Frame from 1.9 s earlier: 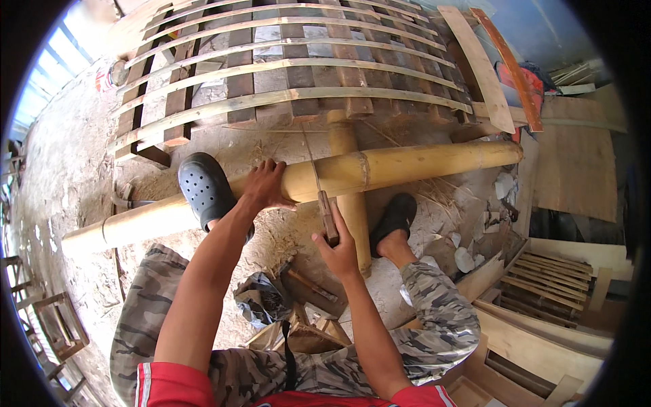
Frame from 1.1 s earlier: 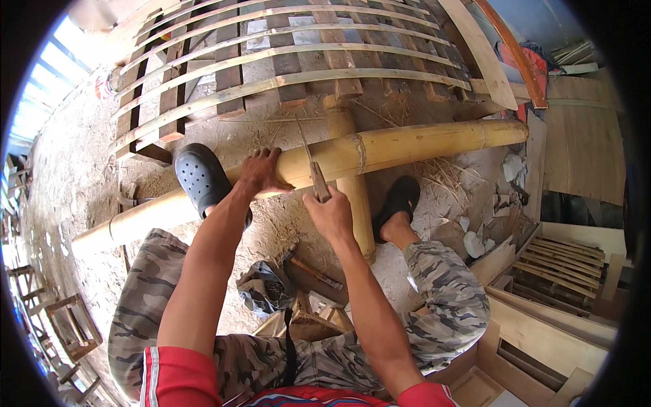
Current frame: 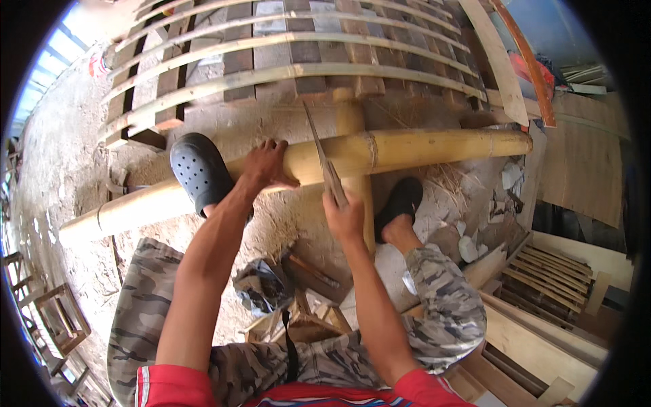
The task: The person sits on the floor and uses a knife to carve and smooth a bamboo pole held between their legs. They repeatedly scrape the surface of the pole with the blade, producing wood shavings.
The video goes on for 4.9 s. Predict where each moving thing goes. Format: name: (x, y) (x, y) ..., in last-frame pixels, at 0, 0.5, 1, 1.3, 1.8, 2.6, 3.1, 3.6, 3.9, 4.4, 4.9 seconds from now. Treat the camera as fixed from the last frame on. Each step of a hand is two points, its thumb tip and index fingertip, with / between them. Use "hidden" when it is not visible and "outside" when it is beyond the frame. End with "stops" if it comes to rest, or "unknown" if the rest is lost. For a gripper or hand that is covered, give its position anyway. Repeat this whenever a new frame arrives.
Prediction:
hand saw with wooden handle: (325, 163) (330, 225) (329, 224) (320, 144) (329, 212) (321, 149) (332, 241) (317, 208) (324, 251) (405, 246) (372, 246)
long thick bamboo pole: (303, 164) (295, 159) (296, 158) (304, 160) (296, 161) (304, 157) (298, 158) (292, 157) (294, 159) (294, 155) (291, 154)
left hand: (295, 185)/(285, 142) (283, 181)/(274, 140) (282, 181)/(273, 141) (293, 181)/(283, 141) (285, 177)/(275, 138) (293, 178)/(283, 140) (283, 179)/(273, 140) (279, 176)/(270, 140) (285, 178)/(272, 139) (343, 236)/(350, 211) (286, 195)/(286, 139)
right hand: (326, 195)/(330, 204) (331, 273)/(334, 276) (327, 274)/(330, 275) (316, 166)/(322, 177) (331, 251)/(333, 253) (315, 177)/(320, 186) (331, 295)/(334, 298) (314, 256)/(317, 260) (328, 307)/(335, 314) (386, 304)/(390, 298) (363, 307)/(368, 298)

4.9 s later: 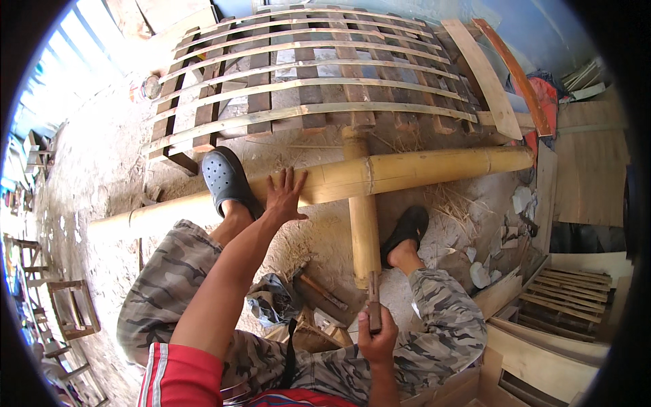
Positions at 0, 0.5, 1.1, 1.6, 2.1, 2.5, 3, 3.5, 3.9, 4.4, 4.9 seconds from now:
hand saw with wooden handle: (371, 259) (345, 256) (334, 225) (331, 230) (325, 187) (327, 177) (335, 230) (325, 191) (326, 210) (323, 194) (329, 181)
right hand: (361, 315)/(367, 308) (344, 309)/(351, 307) (334, 262)/(344, 238) (331, 272)/(341, 241) (325, 209)/(331, 187) (330, 201)/(336, 178) (335, 275)/(344, 245) (323, 217)/(332, 193) (329, 248)/(336, 221) (322, 225)/(332, 199) (332, 204)/(337, 181)

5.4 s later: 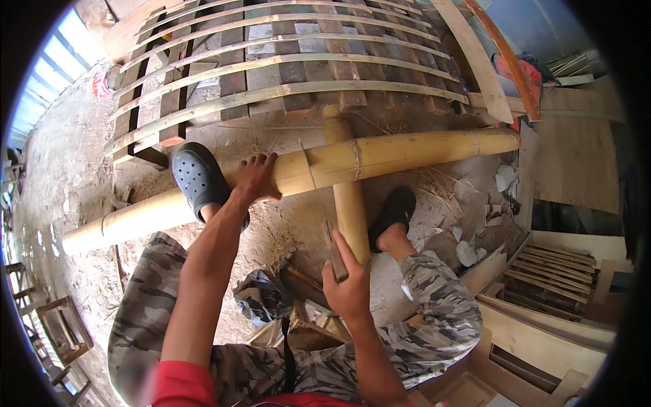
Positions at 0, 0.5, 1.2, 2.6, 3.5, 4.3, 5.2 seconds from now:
hand saw with wooden handle: (324, 219) (313, 186) (319, 191) (372, 283) (384, 267) (385, 262) (403, 260)
long thick bamboo pole: (295, 172) (295, 179) (300, 191) (298, 172) stops
left hand: (275, 197)/(274, 155) (274, 203)/(274, 164) (291, 214)/(286, 172) (290, 178)/(270, 155) (285, 204)/(283, 155) (273, 197)/(281, 155) (265, 200)/(269, 157)
right hand: (331, 261)/(337, 227) (313, 215)/(320, 189) (325, 222)/(328, 196) (377, 343)/(392, 315) (382, 320)/(398, 292) (389, 319)/(401, 291) (402, 316)/(415, 288)

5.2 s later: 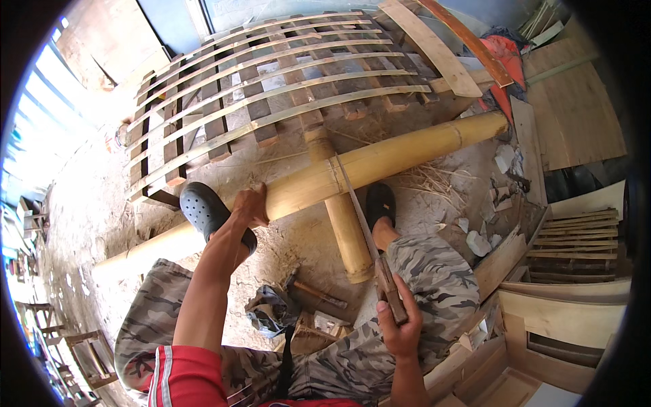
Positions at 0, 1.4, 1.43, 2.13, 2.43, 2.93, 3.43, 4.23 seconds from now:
hand saw with wooden handle: (373, 249) (325, 249) (323, 247) (299, 231) (299, 235) (299, 238) (307, 244) (299, 202)
left hand: (262, 224)/(261, 186) (283, 201)/(263, 190) (283, 197)/(265, 188) (287, 185)/(271, 187) (283, 186)/(268, 188) (283, 185)/(267, 187) (285, 185)/(269, 190) (288, 183)/(271, 188)
right hand: (381, 305)/(394, 277) (333, 296)/(346, 271) (331, 295)/(344, 271) (301, 264)/(312, 240) (300, 267)/(310, 244) (301, 267)/(308, 242) (316, 282)/(320, 256) (304, 238)/(308, 215)

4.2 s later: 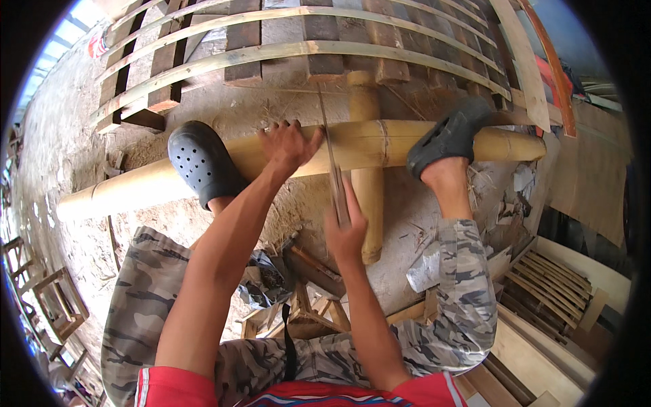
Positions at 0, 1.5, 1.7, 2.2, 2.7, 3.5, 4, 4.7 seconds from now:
hand saw with wooden handle: (333, 165) (335, 238) (326, 167) (332, 183) (337, 208) (331, 138) stops
left hand: (316, 130)/(289, 128) (313, 131)/(287, 127) (313, 129)/(287, 130) (315, 132)/(290, 128) (307, 128)/(287, 130) (310, 132)/(296, 129) (310, 136)/(294, 129) (297, 174)/(298, 123)
right hand: (330, 213)/(340, 184) (335, 282)/(350, 251) (330, 215)/(340, 183) (339, 234)/(351, 201) (341, 258)/(352, 223) (329, 174)/(341, 147) (325, 178)/(336, 149) (332, 172)/(341, 144)

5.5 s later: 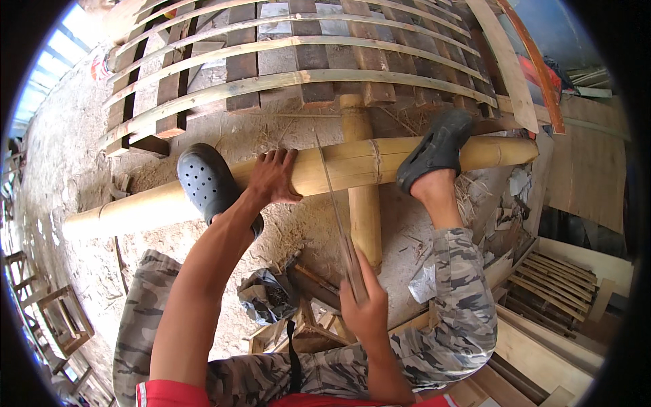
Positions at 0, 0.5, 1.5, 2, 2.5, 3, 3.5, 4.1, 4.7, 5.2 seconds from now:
hand saw with wooden handle: (341, 226) (336, 209) (333, 149) (340, 148) (339, 191) (345, 251) (331, 270) (375, 256) (354, 261) (346, 266)
long thick bamboo pole: (307, 171) (308, 169) (319, 168) (326, 168) (313, 168) (311, 172) (313, 170) (317, 168) (313, 168) (309, 167)
left hand: (295, 198)/(293, 150) (296, 194)/(294, 147) (305, 193)/(305, 146) (305, 193)/(302, 143) (302, 196)/(298, 147) (299, 197)/(293, 149) (299, 193)/(294, 145) (331, 167)/(305, 143) (321, 202)/(325, 160) (287, 200)/(287, 145)
right hand: (345, 273)/(356, 239) (341, 255)/(353, 224) (332, 184)/(341, 159) (333, 190)/(343, 165) (347, 242)/(356, 218) (344, 292)/(356, 268) (330, 322)/(344, 299) (366, 318)/(386, 295) (351, 327)/(374, 292) (348, 328)/(365, 299)

